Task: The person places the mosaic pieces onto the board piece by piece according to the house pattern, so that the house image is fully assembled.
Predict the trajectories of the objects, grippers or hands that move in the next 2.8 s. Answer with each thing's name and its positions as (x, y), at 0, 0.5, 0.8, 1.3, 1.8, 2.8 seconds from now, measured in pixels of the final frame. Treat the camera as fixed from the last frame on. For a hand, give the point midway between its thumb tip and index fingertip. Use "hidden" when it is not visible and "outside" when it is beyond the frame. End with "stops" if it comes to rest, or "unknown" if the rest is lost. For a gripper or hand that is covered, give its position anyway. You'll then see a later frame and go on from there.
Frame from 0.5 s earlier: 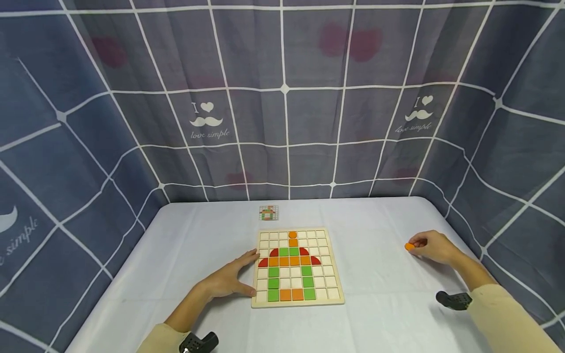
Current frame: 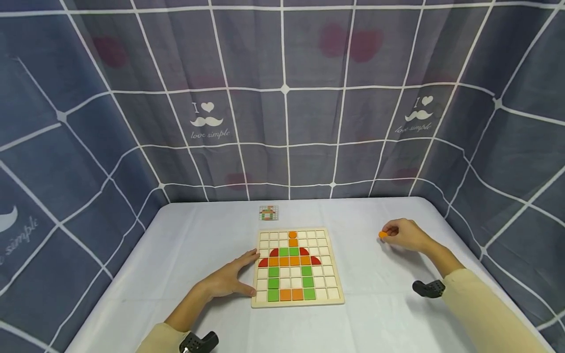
orange round mosaic piece: (383, 234) (354, 229) (339, 229) (315, 229) (303, 232) (302, 234)
right hand: (384, 239) (354, 233) (338, 233) (313, 234) (301, 236) (299, 236)

